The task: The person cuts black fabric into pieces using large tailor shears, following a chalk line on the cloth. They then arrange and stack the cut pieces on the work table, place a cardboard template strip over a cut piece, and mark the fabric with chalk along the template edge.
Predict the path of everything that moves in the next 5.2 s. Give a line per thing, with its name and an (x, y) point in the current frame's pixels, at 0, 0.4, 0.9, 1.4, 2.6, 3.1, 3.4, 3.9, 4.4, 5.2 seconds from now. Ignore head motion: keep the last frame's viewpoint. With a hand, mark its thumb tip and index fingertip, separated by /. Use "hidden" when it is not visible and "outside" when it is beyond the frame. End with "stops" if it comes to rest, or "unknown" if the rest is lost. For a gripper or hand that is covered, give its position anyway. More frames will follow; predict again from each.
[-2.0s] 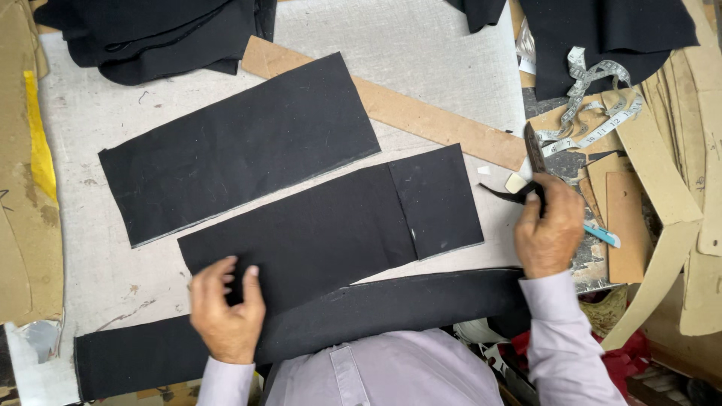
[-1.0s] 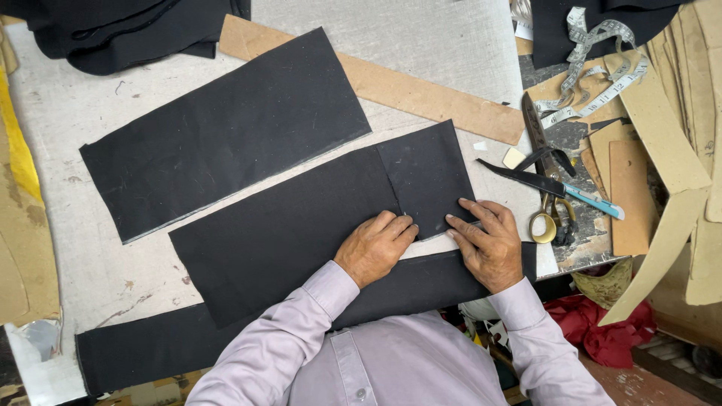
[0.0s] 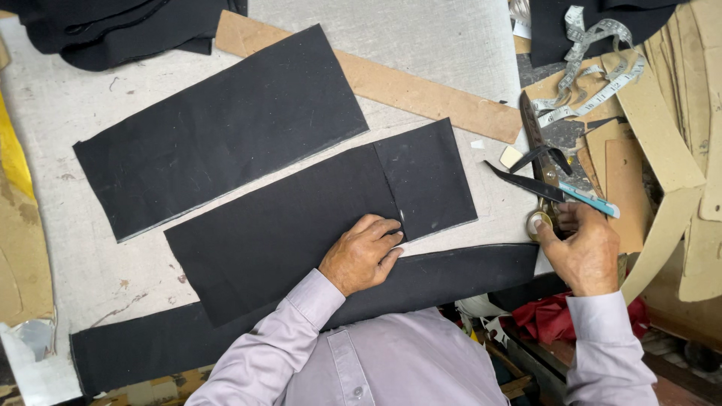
large brass-handled tailor shears: (544, 178) (555, 178) (488, 311) (437, 310) (428, 279) (421, 263) (465, 238) (526, 171) (522, 163) (522, 163)
plain black fabric panel: (284, 231) (284, 231) (284, 231) (288, 235) (294, 255) (293, 259) (291, 251) (291, 237) (284, 234) (283, 235)
narrow black fabric scrap: (523, 183) (530, 170) (491, 202) stops
left hand: (400, 250)/(402, 235) (387, 250)/(392, 238) (392, 250)/(390, 247) (398, 255)/(395, 252) (411, 283)/(405, 277) (415, 295)/(408, 284) (406, 272)/(403, 255) (387, 226)/(388, 223) (375, 211)/(379, 199) (375, 210)/(383, 185)
right hand: (540, 225)/(561, 213) (562, 211)/(551, 205) (519, 371)/(512, 362) (441, 369)/(447, 360) (426, 314)/(437, 328) (419, 295)/(427, 311) (453, 274)/(464, 285) (527, 214)/(542, 199) (407, 204)/(412, 201) (408, 200)/(412, 201)

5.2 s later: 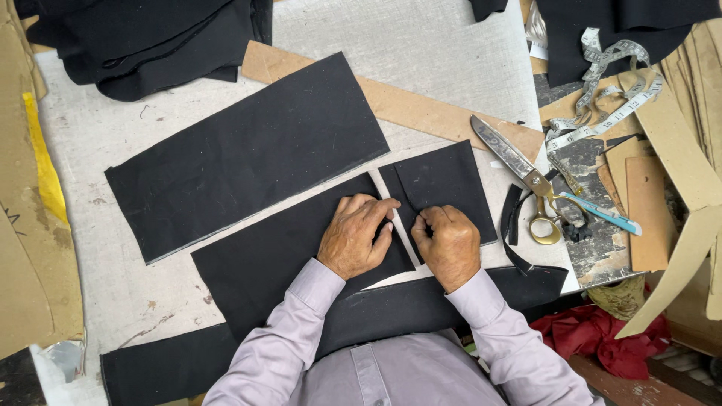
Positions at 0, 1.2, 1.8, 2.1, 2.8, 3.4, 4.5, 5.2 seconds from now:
large brass-handled tailor shears: (536, 180) (536, 180) (536, 180) (529, 174) (507, 230) (429, 297) (455, 320) (421, 283)
small square black fabric piece: (440, 194) (434, 201) (440, 223) (385, 208) (320, 206) (319, 208) (322, 213) (331, 221)
left hand: (389, 226)/(397, 202) (410, 226)/(397, 204) (414, 267)/(424, 206) (383, 231)/(382, 200) (337, 231)/(327, 210) (331, 235)/(321, 213) (328, 240)/(321, 218) (338, 251)/(333, 229)
right hand: (421, 216)/(426, 216) (466, 204)/(485, 184) (457, 226)/(448, 220) (521, 197)/(528, 177) (500, 272)/(504, 283) (486, 299)/(452, 339) (510, 319)/(476, 359) (472, 282)/(424, 308)

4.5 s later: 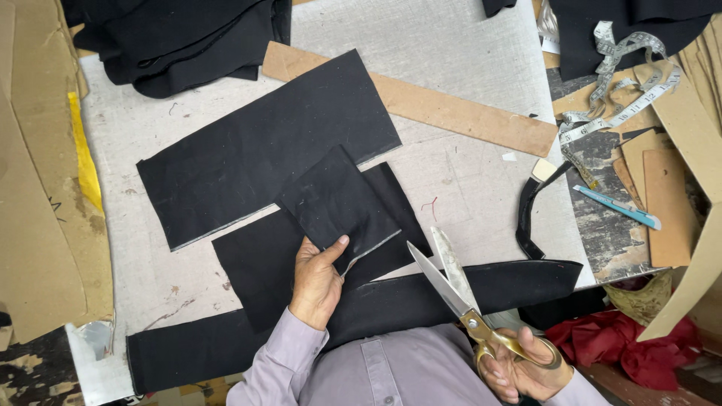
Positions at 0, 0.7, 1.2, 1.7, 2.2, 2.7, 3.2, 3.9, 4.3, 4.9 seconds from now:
large brass-handled tailor shears: (472, 321) (436, 283) (433, 289) (429, 282) (434, 270) (438, 269) (497, 210) (502, 204) stops
small square black fabric piece: (338, 210) (349, 218) (350, 224) (363, 238) (378, 258) (383, 271) (391, 256) (377, 240) (379, 238) (353, 232)
left hand: (345, 239)/(337, 217) (354, 250)/(349, 228) (357, 261)/(349, 233) (364, 279)/(357, 248) (378, 299)/(371, 260) (382, 312)/(375, 271) (371, 290)/(353, 224) (346, 266)/(339, 263) (354, 276)/(336, 256) (352, 181)/(354, 170)
right hand: (528, 322)/(493, 363) (489, 284)/(439, 309) (482, 298)/(461, 341) (460, 295)/(452, 333) (472, 282)/(455, 324) (481, 282)/(461, 318) (488, 246)/(501, 255) (389, 196)/(388, 182) (374, 210)/(373, 192) (373, 278)/(372, 284)

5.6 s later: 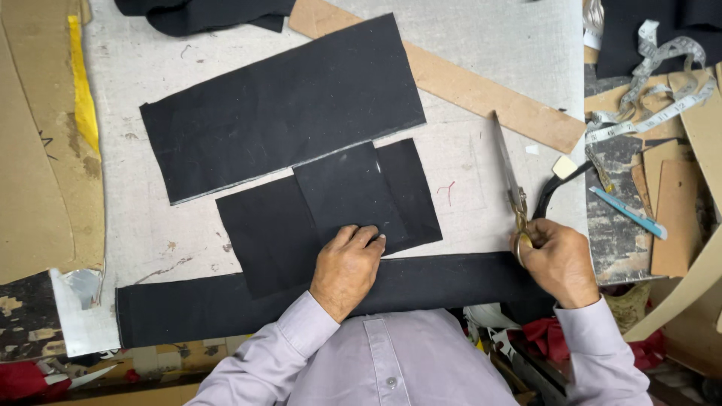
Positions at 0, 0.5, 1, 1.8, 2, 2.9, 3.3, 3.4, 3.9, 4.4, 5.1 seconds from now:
large brass-handled tailor shears: (518, 201) (473, 310) (439, 300) (436, 304) (436, 307) (428, 295) (425, 280) (425, 283) (424, 271) (455, 237) (506, 182)
small square black fabric piece: (350, 197) (351, 197) (354, 203) (357, 210) (358, 212) (357, 220) (359, 219) (361, 222) (360, 222) (363, 211) (367, 203)
thin black fabric sliver: hidden hidden hidden hidden hidden hidden hidden hidden hidden (410, 188) (407, 168)
left hand: (380, 250)/(382, 236) (380, 244)/(382, 240) (391, 249)/(386, 249) (393, 257)/(387, 258) (392, 259)/(387, 259) (393, 268)/(388, 267) (394, 270)/(390, 269) (396, 272)/(391, 270) (396, 272)/(391, 272) (396, 263)/(391, 255) (342, 182)/(332, 159)
right hand: (514, 238)/(519, 238) (467, 343)/(481, 350) (433, 337)/(451, 344) (427, 342)/(445, 359) (426, 345)/(443, 361) (414, 336)/(437, 352) (406, 322)/(431, 335) (408, 322)/(433, 339) (410, 307)/(431, 324) (441, 269)/(453, 288) (435, 195)/(449, 172)

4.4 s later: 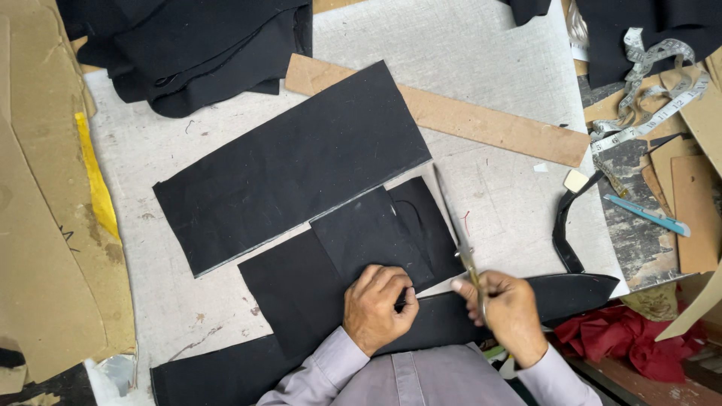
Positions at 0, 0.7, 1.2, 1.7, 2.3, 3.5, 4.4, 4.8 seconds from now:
large brass-handled tailor shears: (465, 254) (508, 195) stops
plain black fabric panel: (319, 276) (319, 276) (341, 259) (337, 256) (336, 257) (264, 172) (260, 184) (260, 184)
small square black fabric piece: (370, 240) (373, 231) (230, 267) (159, 286) (159, 286) (159, 286) (181, 281) (173, 278)
thin black fabric sliver: (413, 211) (407, 190) (284, 210) (141, 233) stops
left hand: (411, 287)/(405, 280) (345, 213)/(333, 193) (176, 287)/(166, 286) (275, 280)/(258, 278) (269, 274)/(253, 268) (215, 181)/(169, 182) (175, 267)/(96, 276) (156, 262)/(122, 265)
right hand: (457, 285)/(471, 302) (438, 213)/(449, 188) (428, 212)/(439, 192) (431, 195)/(436, 186) (441, 190)/(447, 191) (379, 97)/(391, 101) (411, 203)/(420, 201) (403, 202)/(414, 200)

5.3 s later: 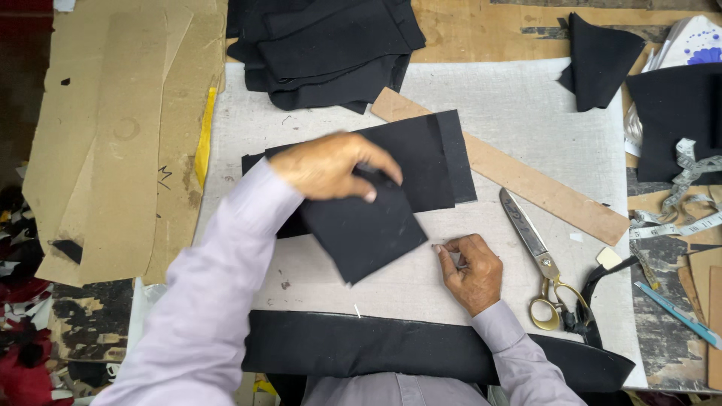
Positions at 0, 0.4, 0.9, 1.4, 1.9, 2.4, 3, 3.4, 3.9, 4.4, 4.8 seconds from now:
plain black fabric panel: (406, 152) (406, 152) (406, 152) (406, 152) (406, 152) (353, 184) (401, 176) (401, 177) (420, 160) (307, 38) (307, 38)
small square black fabric piece: (363, 226) (394, 154) (394, 154) (394, 154) (394, 160) (415, 170) hidden hidden hidden hidden hidden
large chalk-edged black fabric panel: (457, 156) (457, 156) (457, 156) (457, 156) (457, 156) (260, 185) (458, 161) (457, 168) (475, 152) (322, 42) (322, 42)
left hand: (372, 196)/(397, 176) (349, 169)/(342, 137) (419, 194)/(407, 153) (370, 190)/(347, 163) (286, 217)/(236, 198) (283, 214)/(255, 200) (383, 174)/(341, 152) (384, 171)/(366, 163) (405, 145)/(400, 121) (301, 92)/(225, 60) (367, 313)/(355, 282)
right hand: (439, 249)/(450, 251) (443, 245)/(452, 246) (436, 110)/(431, 104) (425, 155)/(434, 124) (414, 154)/(427, 155) (472, 231)/(482, 225) (463, 290)/(473, 292) (463, 291)/(474, 294) (462, 296)/(474, 298) (462, 294)/(472, 296) (533, 265)/(542, 254)

